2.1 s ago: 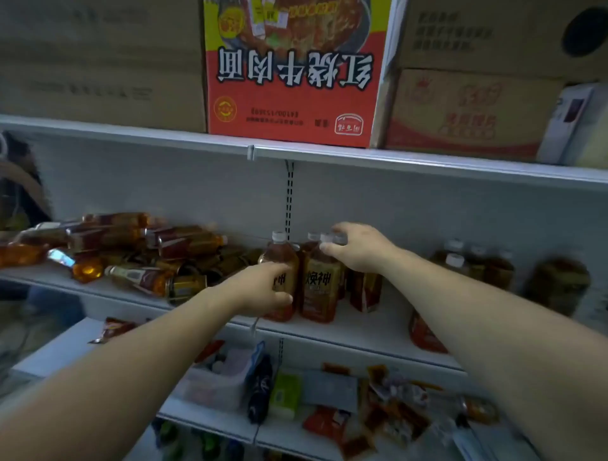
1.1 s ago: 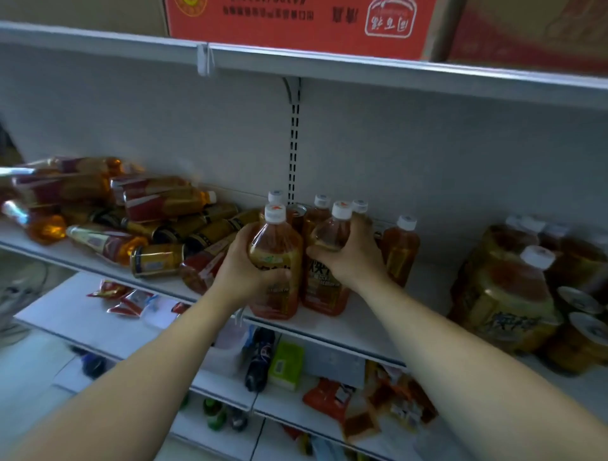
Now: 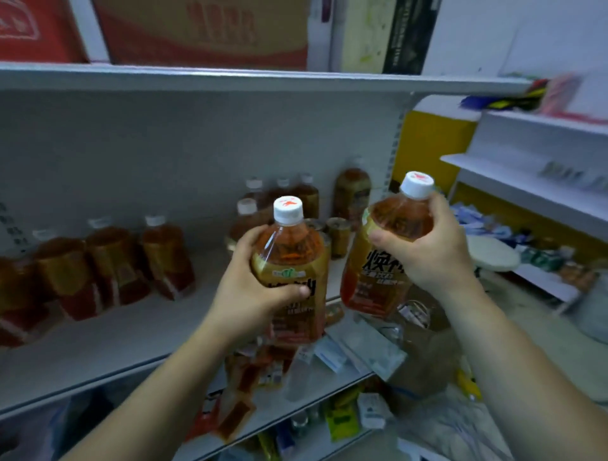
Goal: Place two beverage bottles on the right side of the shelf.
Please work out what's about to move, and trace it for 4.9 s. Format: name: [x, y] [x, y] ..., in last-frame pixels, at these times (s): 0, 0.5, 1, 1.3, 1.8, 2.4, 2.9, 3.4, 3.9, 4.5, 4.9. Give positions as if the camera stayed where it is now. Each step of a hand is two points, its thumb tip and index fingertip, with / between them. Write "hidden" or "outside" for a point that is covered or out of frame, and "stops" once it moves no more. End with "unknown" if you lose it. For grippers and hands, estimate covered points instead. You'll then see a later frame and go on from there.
large gold-label drink bottle: [290, 276] [399, 242] [377, 213] [376, 202] [371, 204] [372, 196] stops
large gold-label drink bottle: [389, 249] [466, 223] [415, 197] [403, 185] [392, 183] [387, 178] stops
large gold-label drink bottle: [244, 231] [244, 231] [244, 231] [244, 231] [244, 231] [244, 231] [255, 258] [254, 255] [221, 260] [219, 265] [318, 244]
large gold-label drink bottle: [255, 197] [255, 197] [255, 197] [255, 197] [255, 197] [255, 197] [255, 197] [260, 215] [256, 227] [283, 191] [396, 211]
left hand: [308, 295]/[275, 226] [411, 246]/[384, 210] [386, 218]/[362, 191] [380, 208]/[363, 184] [379, 209]/[354, 186] [345, 207]/[317, 187] [273, 262]/[247, 239] [279, 248]/[251, 215] [241, 258]/[198, 226] [233, 266]/[188, 231] [335, 245]/[308, 211]
right hand: [370, 230]/[397, 192] [435, 208]/[441, 194] [396, 192]/[401, 179] [385, 181]/[384, 167] [377, 176]/[375, 166] [342, 172]/[332, 151] [282, 224]/[276, 201] [247, 215]/[252, 193] [243, 234]/[248, 201] [267, 194]/[291, 150] [379, 200]/[404, 165]

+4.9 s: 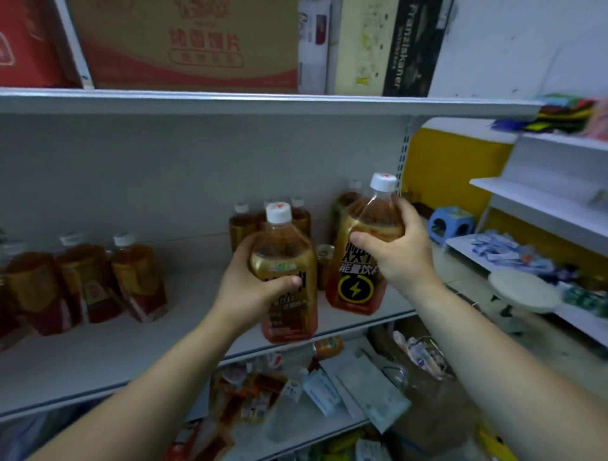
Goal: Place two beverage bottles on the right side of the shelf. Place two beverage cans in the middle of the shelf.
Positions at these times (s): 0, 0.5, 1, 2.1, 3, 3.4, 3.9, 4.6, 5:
large gold-label drink bottle: [284, 278] [378, 268] [373, 254] [383, 252] stops
large gold-label drink bottle: [367, 247] [451, 251] [413, 234] [403, 213] stops
gold beverage can: [266, 289] [266, 289] [266, 289] [266, 289] [268, 289] [206, 324] outside outside outside
gold beverage can: [297, 286] [297, 286] [297, 286] [297, 286] [294, 288] [242, 301] [62, 352] [28, 331] [32, 332]
small gold and red drink bottle: [38, 290] [38, 290] [38, 290] [38, 290] [38, 290] [38, 290] [38, 290] [38, 290] [40, 274]
left hand: [298, 282]/[273, 240] [399, 270]/[368, 235] [389, 266]/[366, 225] [350, 248]/[323, 216] [281, 299]/[274, 265] [218, 328]/[195, 288] outside outside outside
right hand: [349, 234]/[380, 195] [426, 246]/[449, 212] [403, 231]/[409, 203] [382, 180]/[381, 155] [280, 294]/[292, 252] [225, 307]/[234, 266] [11, 367]/[55, 307] outside/[18, 273] outside/[18, 229]

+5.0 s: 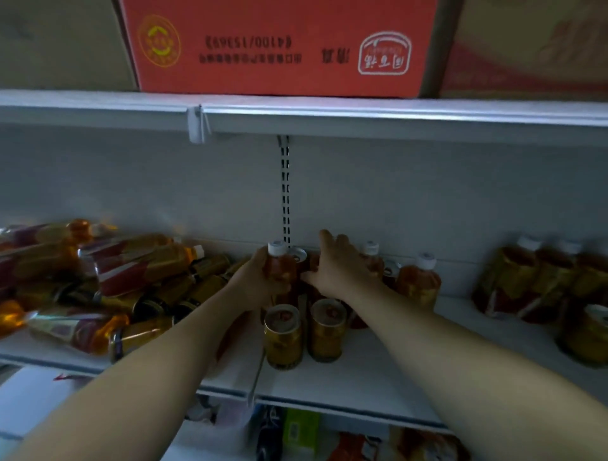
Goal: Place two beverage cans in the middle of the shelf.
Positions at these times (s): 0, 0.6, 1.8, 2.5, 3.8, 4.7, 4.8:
gold beverage can: [586, 335] [586, 335] [586, 335] [586, 335] [555, 388] [276, 365] [275, 361]
gold beverage can: outside outside outside outside outside [359, 377] [348, 367]
small gold and red drink bottle: [279, 273] [272, 238] [538, 343] [537, 299] [512, 299] stops
small gold and red drink bottle: [320, 271] [349, 233] outside [566, 304] [560, 303] stops
left hand: [289, 287]/[277, 250] [285, 237]/[275, 188] [561, 346]/[564, 315] [566, 308]/[582, 266] outside/[581, 360] [303, 387]/[274, 335] [300, 380]/[270, 330]
right hand: [299, 272]/[322, 229] [337, 211]/[383, 158] [607, 351]/outside [562, 294]/[571, 250] outside [335, 397]/[349, 350] [325, 385]/[340, 336]

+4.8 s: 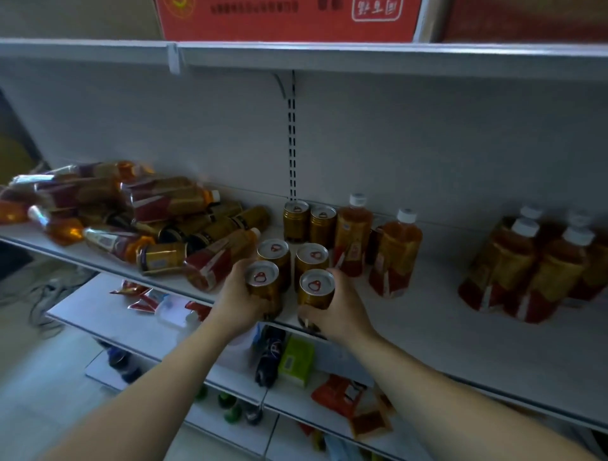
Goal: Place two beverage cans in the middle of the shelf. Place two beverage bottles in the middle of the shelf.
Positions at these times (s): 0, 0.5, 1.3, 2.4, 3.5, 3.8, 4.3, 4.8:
gold beverage can: [263, 289] [275, 263] [280, 260] stops
gold beverage can: [316, 297] [308, 270] [309, 265] stops
small gold and red drink bottle: [498, 266] [498, 266] [498, 266] [498, 266] [498, 266] [498, 266] [496, 261] [484, 267]
small gold and red drink bottle: [551, 276] [551, 276] [551, 276] [551, 276] [551, 276] [551, 276] outside outside
small gold and red drink bottle: [352, 236] [352, 236] [352, 236] [458, 295] outside outside outside outside
small gold and red drink bottle: [396, 254] [396, 254] [391, 252] [540, 329] outside outside outside outside
left hand: [276, 302]/[258, 260] [281, 276]/[275, 223] [334, 236]/[335, 192] [463, 302]/[479, 271] outside outside [569, 281]/[563, 253] [534, 284]/[498, 242]
right hand: [295, 308]/[315, 272] [288, 281]/[317, 251] [367, 229]/[410, 199] [522, 306]/[571, 284] outside outside outside outside

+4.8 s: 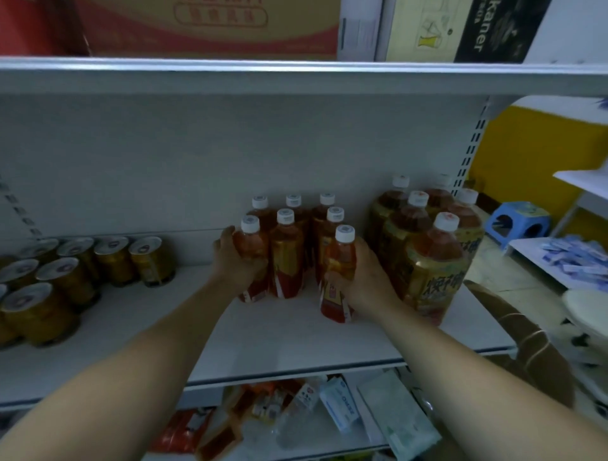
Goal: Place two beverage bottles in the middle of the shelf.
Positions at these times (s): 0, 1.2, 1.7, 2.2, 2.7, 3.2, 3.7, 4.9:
small gold and red drink bottle: [251, 259] [265, 257] [261, 257] [270, 257] [271, 257] [270, 257] [271, 256] hidden
small gold and red drink bottle: [339, 274] [343, 274] [346, 273] [346, 272] [359, 272] [358, 271] [357, 271] hidden
left hand: [267, 265]/[242, 234] [276, 269]/[255, 234] [278, 275]/[258, 238] [283, 275]/[269, 238] [280, 280]/[263, 238] [281, 275]/[265, 252] [283, 282]/[269, 238] outside
right hand: [325, 273]/[341, 237] [327, 272]/[345, 236] [328, 271]/[349, 240] [327, 269]/[354, 238] [340, 266]/[355, 237] [342, 270]/[371, 234] [341, 273]/[374, 230] outside

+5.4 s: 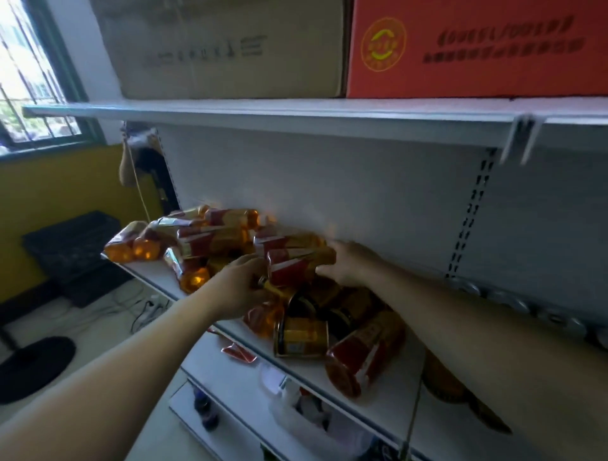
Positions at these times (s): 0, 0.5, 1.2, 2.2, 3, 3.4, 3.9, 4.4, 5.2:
small gold and red drink bottle: [288, 242] [298, 240] [309, 228] outside outside outside outside outside outside
small gold and red drink bottle: [299, 264] [296, 267] [342, 267] hidden outside outside outside outside outside
left hand: [272, 291]/[274, 257] [292, 243]/[291, 229] [297, 223]/[301, 219] outside outside outside outside outside outside
right hand: [313, 266]/[327, 240] [303, 245]/[330, 234] [329, 252]/[403, 243] unknown

